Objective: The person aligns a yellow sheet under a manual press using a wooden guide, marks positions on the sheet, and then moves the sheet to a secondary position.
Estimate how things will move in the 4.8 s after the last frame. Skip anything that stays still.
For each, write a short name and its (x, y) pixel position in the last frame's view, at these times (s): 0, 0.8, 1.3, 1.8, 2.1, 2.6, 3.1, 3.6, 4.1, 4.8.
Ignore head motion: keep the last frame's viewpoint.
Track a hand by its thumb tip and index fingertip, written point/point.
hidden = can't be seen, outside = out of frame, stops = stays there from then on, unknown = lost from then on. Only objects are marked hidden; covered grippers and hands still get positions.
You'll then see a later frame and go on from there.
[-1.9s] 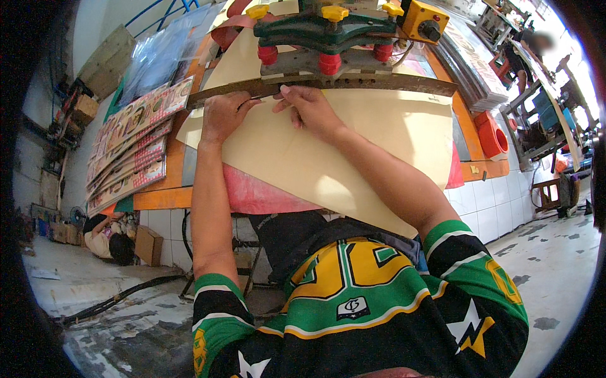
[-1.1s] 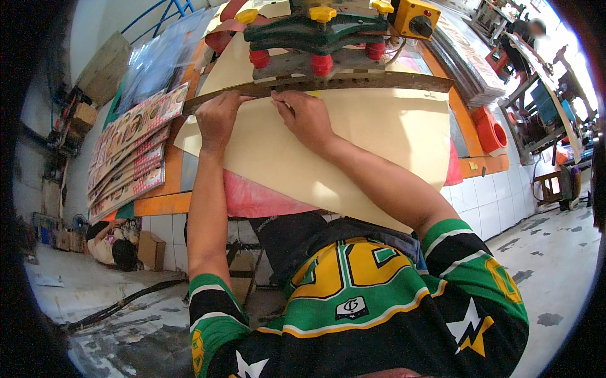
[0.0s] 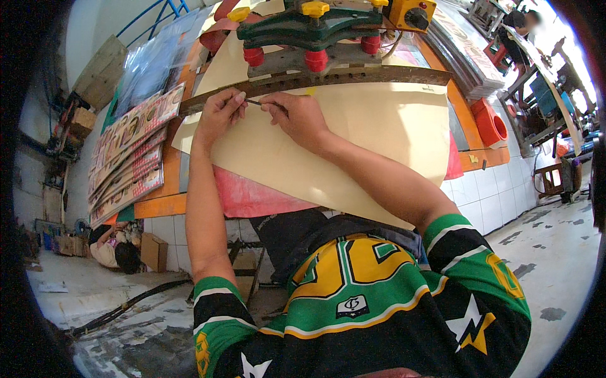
small black hex key: (254, 102) (304, 106) (308, 98) (308, 100) (306, 99) (299, 95) stops
left hand: (244, 94)/(246, 103) (294, 101)/(295, 108) (302, 85)/(312, 89) (305, 87)/(315, 95) (302, 87)/(311, 93) (293, 83)/(299, 89) (293, 82)/(300, 89) (295, 83)/(301, 92) (297, 85)/(302, 93) (299, 82)/(305, 89)
right hand: (268, 107)/(267, 100) (317, 111)/(318, 104) (310, 104)/(319, 105) (310, 107)/(319, 107) (307, 107)/(318, 107) (292, 107)/(303, 101) (292, 108)/(303, 105) (298, 101)/(297, 109) (305, 94)/(298, 106) (292, 104)/(304, 107)

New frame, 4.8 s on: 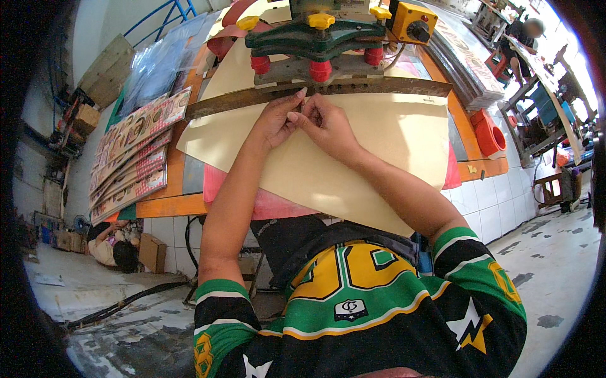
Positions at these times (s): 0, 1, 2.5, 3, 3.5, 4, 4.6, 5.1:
left hand: (301, 91)/(306, 98) (297, 91)/(303, 101) (297, 102)/(301, 108) (295, 111)/(294, 112) (292, 111)/(288, 110) (292, 109)/(290, 107) (298, 107)/(300, 105) (298, 108)/(299, 108)
right hand: (293, 113)/(305, 116) (303, 99)/(306, 109) (309, 101)/(316, 103) (305, 109)/(314, 101) (305, 110)/(306, 98) (307, 111)/(305, 95) (311, 108)/(308, 95) (313, 108)/(309, 95)

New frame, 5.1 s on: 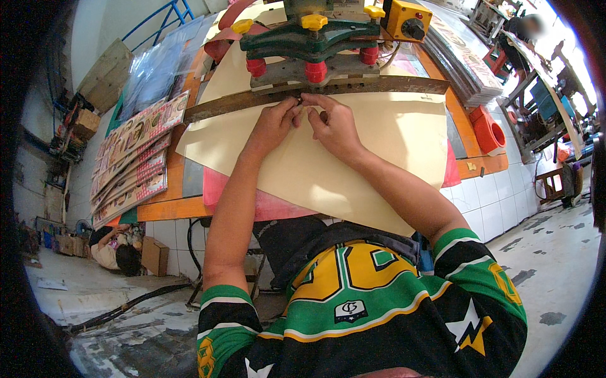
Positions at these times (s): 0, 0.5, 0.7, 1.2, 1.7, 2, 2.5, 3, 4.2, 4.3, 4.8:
left hand: (296, 109)/(297, 109) (296, 108)/(296, 109) (292, 108)/(293, 108) (287, 110)/(290, 109) (281, 110)/(284, 108) (277, 110)/(282, 107) (276, 109)/(281, 105) (285, 112)/(292, 106) stops

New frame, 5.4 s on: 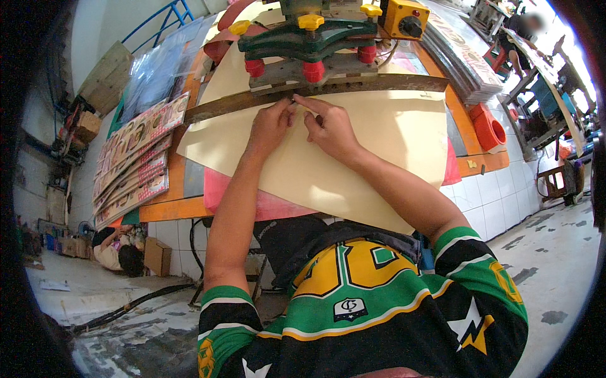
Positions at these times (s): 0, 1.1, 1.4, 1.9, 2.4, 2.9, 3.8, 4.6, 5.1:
small black hex key: (291, 102) (287, 98) (288, 98) (288, 98) (287, 98) (291, 101) (336, 111) (345, 105) (336, 102)
left hand: (290, 109)/(292, 107) (278, 105)/(281, 101) (278, 104)/(280, 100) (282, 103)/(282, 100) (279, 102)/(279, 100) (280, 108)/(283, 102) (335, 99)/(336, 108) (343, 93)/(352, 101) (332, 88)/(340, 96)
right hand: (309, 114)/(298, 96) (306, 115)/(297, 94) (307, 115)/(296, 94) (307, 116)/(297, 95) (306, 120)/(296, 98) (306, 118)/(300, 97) (343, 118)/(349, 120) (347, 106)/(351, 107) (339, 108)/(345, 107)

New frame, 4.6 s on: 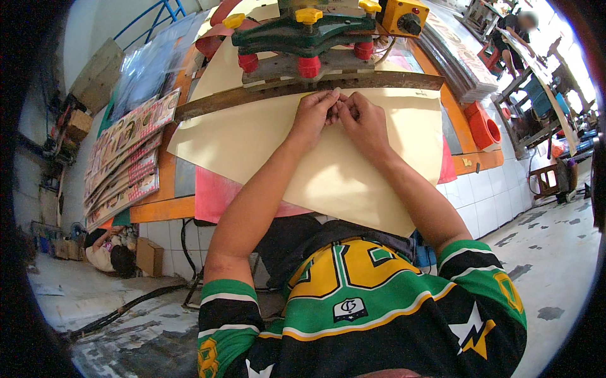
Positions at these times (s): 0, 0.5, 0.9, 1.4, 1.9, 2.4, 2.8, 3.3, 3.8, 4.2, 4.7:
left hand: (337, 89)/(345, 98) (325, 84)/(333, 93) (327, 83)/(334, 93) (329, 82)/(337, 90) (329, 85)/(335, 93) (331, 89)/(338, 97) (333, 88)/(343, 96) (329, 88)/(331, 97) (329, 88)/(334, 96) (328, 89)/(334, 97) (331, 87)/(342, 96)
right hand: (340, 103)/(345, 104) (332, 104)/(338, 103) (331, 104)/(343, 109) (332, 102)/(342, 107) (335, 95)/(332, 114) (341, 99)/(334, 113) (329, 110)/(340, 109) (343, 98)/(337, 109) (328, 112)/(345, 112) (332, 109)/(346, 113) (333, 103)/(338, 96)

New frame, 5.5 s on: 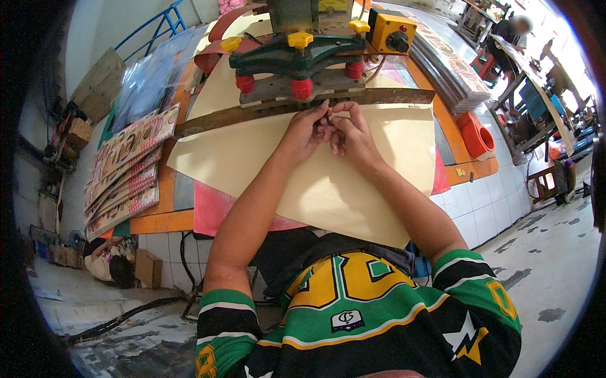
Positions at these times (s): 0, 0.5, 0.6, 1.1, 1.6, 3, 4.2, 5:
left hand: (323, 103)/(326, 114) (323, 102)/(326, 109) (325, 103)/(327, 110) (324, 105)/(330, 113) (328, 102)/(331, 108) (322, 105)/(329, 109) (325, 110)/(324, 117) (319, 119)/(317, 125)
right hand: (334, 117)/(334, 111) (326, 124)/(339, 118) (324, 122)/(335, 118) (332, 113)/(333, 114) (323, 122)/(335, 115) (325, 117)/(336, 125) (344, 106)/(346, 123) (332, 113)/(333, 111)

